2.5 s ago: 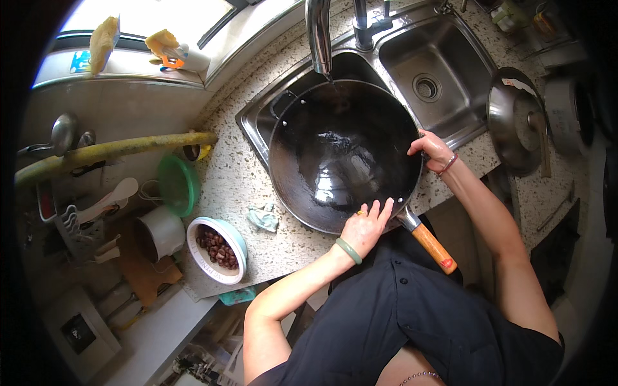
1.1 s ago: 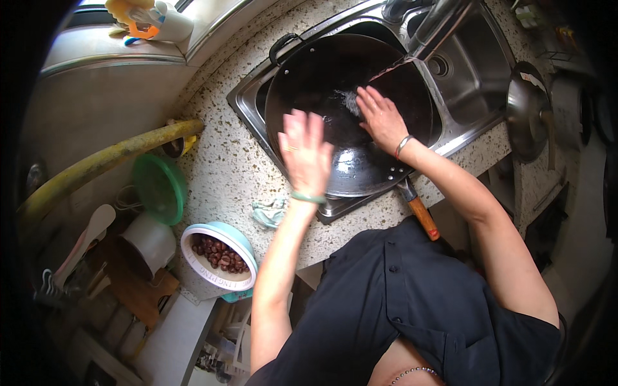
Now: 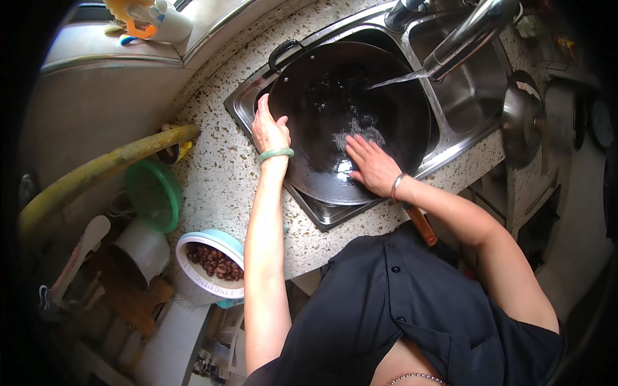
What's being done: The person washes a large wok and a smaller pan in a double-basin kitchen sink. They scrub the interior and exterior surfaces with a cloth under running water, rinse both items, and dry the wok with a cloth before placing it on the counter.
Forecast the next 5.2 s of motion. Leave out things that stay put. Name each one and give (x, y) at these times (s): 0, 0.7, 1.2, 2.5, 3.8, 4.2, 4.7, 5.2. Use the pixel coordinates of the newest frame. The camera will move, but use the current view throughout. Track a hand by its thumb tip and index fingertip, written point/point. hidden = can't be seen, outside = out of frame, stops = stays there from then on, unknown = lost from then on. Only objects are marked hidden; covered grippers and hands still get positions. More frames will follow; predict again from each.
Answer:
steel wool scrubber: (358, 138) (367, 138) (363, 94) (383, 123) (377, 100) (396, 138) (362, 176) (382, 163)
left hand: (282, 120)/(265, 95) (349, 162)/(330, 126) unknown
right hand: (347, 166)/(346, 139) (360, 164)/(357, 140) (359, 128)/(356, 106) (369, 146)/(369, 122) (370, 134)/(368, 110) (380, 172)/(380, 152) (362, 197)/(357, 181) (379, 188)/(371, 175)

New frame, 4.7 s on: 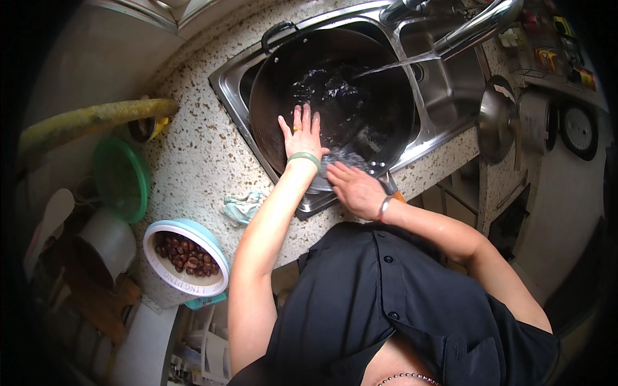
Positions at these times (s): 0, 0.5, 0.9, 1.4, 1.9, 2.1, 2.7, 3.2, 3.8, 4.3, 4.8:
steel wool scrubber: (343, 163) (364, 151) (379, 133) (388, 127) (368, 149) (396, 109) (367, 132) (363, 148) (347, 112) (294, 74) (366, 111)
right hand: (343, 185)/(337, 169) (360, 175)/(352, 162) (370, 166)/(362, 152) (379, 160)/(373, 145) (368, 173)/(359, 161) (385, 139)/(379, 126) (368, 146)/(362, 139) (373, 161)/(366, 160) (341, 137)/(336, 119) (298, 109)/(284, 84) (347, 137)/(344, 114)

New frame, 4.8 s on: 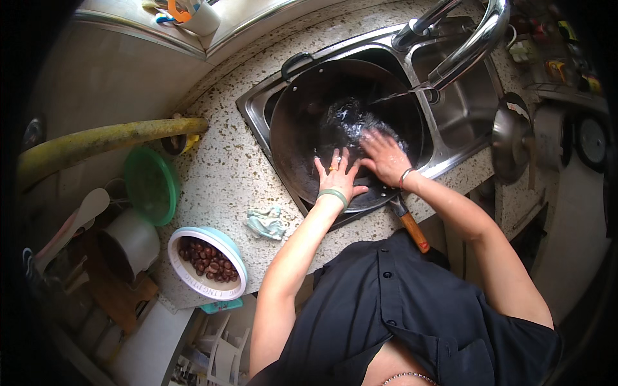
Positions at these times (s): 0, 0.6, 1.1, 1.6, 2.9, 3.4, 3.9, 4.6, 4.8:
large black wok with wooden handle: (348, 135) (345, 137) (339, 140) (317, 166) (316, 166) (318, 168) (308, 165) (308, 176) (303, 164)
steel wool scrubber: (380, 135) (348, 87) (403, 114) hidden hidden hidden hidden hidden hidden
left hand: (365, 190)/(357, 161) (364, 190)/(357, 160) (369, 205)/(354, 175) (351, 228)/(359, 209) (346, 233)/(361, 212) (343, 236)/(352, 215) (364, 225)/(358, 225) (335, 244)/(346, 224) (322, 235)/(333, 216)
right hand: (362, 160)/(360, 138) (347, 120)/(334, 99) (396, 145)/(390, 122) (372, 144)/(372, 128) (367, 145)/(366, 136) (380, 144)/(375, 132) (364, 157)/(356, 158) (373, 145)/(371, 129) (378, 144)/(378, 128)

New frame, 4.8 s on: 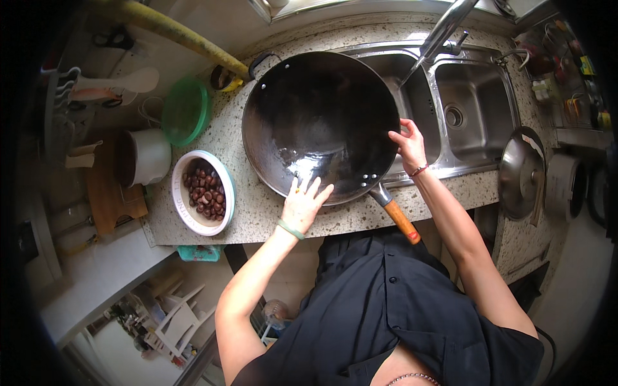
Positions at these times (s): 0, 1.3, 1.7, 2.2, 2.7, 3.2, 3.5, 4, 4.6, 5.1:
large black wok with wooden handle: (321, 128) (330, 124) (342, 113) (364, 113) (378, 100) (372, 109) (384, 102) (378, 73) (384, 115) (365, 52)
pale green dishcloth: hidden (276, 169) (272, 153) (306, 133) (347, 80) (272, 75) (289, 156) (366, 114) (269, 84) (345, 211)
left hand: (316, 199)/(331, 185) (295, 175)/(279, 158) (254, 159)/(259, 148) (351, 194)/(348, 154) (401, 191)/(418, 127) (256, 60)/(279, 40) (285, 158)/(280, 130) (410, 215)/(447, 174) (246, 59)/(263, 35) (329, 192)/(323, 162)
right hand: (390, 133)/(394, 121) (369, 212)/(375, 209) (374, 222)/(384, 219) (388, 236)/(386, 229) (398, 263)/(404, 251) (398, 273)/(409, 261) (395, 258)/(408, 246) (375, 261)/(388, 253) (388, 296)/(402, 286) (349, 257)/(359, 251)

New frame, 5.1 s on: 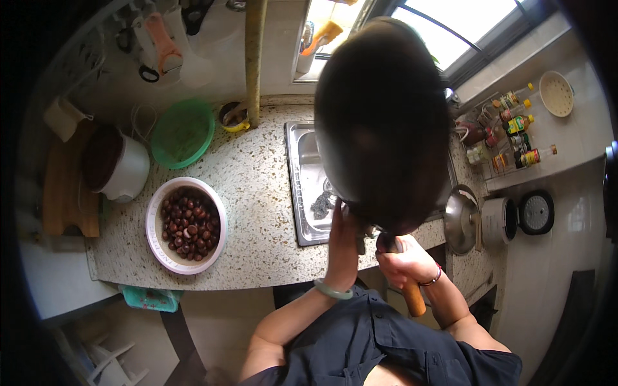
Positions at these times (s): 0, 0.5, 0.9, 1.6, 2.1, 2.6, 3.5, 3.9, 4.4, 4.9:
large black wok with wooden handle: (382, 125) (311, 189) (399, 254) (486, 320) (490, 319) (490, 320) (496, 319) stops
steel wool scrubber: (322, 205) (322, 205) (322, 205) (322, 205) (322, 205) (322, 205) (322, 205) (319, 205) (316, 205) (348, 185)
pale green dishcloth: (362, 236) (368, 313) (369, 350) (470, 351) (483, 336) (482, 336) (461, 260) (391, 184) (367, 193) (361, 204)
left hand: (353, 220)/(344, 199) (286, 272)/(299, 254) (344, 322)/(356, 317) (466, 339)/(462, 337) (478, 328)/(475, 331) (479, 328)/(475, 330) (441, 250)/(442, 239) (367, 181)/(365, 180) (320, 212)/(306, 202) (346, 196)/(340, 192)
right hand: (383, 261)/(387, 258) (376, 302)/(371, 267) (398, 347)/(403, 327) (461, 350)/(461, 350) (473, 337)/(472, 340) (474, 336)/(472, 341) (451, 251)/(450, 250) (388, 175)/(387, 177) (354, 200)/(357, 201) (343, 185)/(345, 188)

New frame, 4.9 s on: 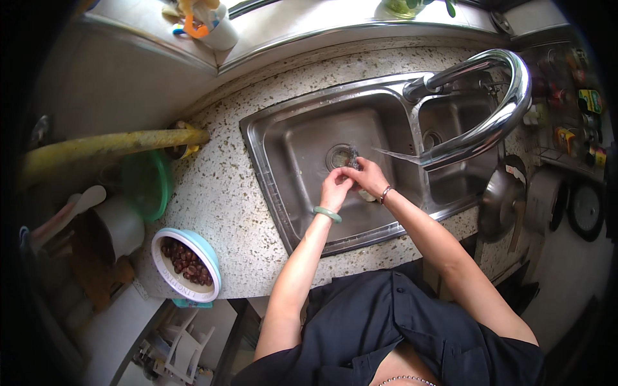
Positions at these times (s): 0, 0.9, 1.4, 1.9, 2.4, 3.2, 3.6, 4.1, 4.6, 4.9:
steel wool scrubber: (353, 162) (356, 176) (364, 187) (351, 185) (301, 125) hidden hidden hidden hidden hidden
pale green dishcloth: (366, 194) (366, 194) (366, 194) (366, 194) (366, 194) (366, 194) (366, 194) (369, 185) (368, 164) (362, 147)
left hand: (352, 178)/(346, 169) (319, 162)/(317, 154) (333, 161)/(338, 162) (323, 171)/(327, 174) (269, 145)/(285, 105) (163, 47)/(194, 4) (249, 72)/(272, 35) (350, 167)/(352, 164) (345, 149)/(347, 147) (338, 131)/(357, 136)
right hand: (344, 168)/(351, 165) (348, 172)/(353, 159) (362, 187)/(368, 178) (350, 178)/(356, 170) (312, 122)/(321, 94) unknown

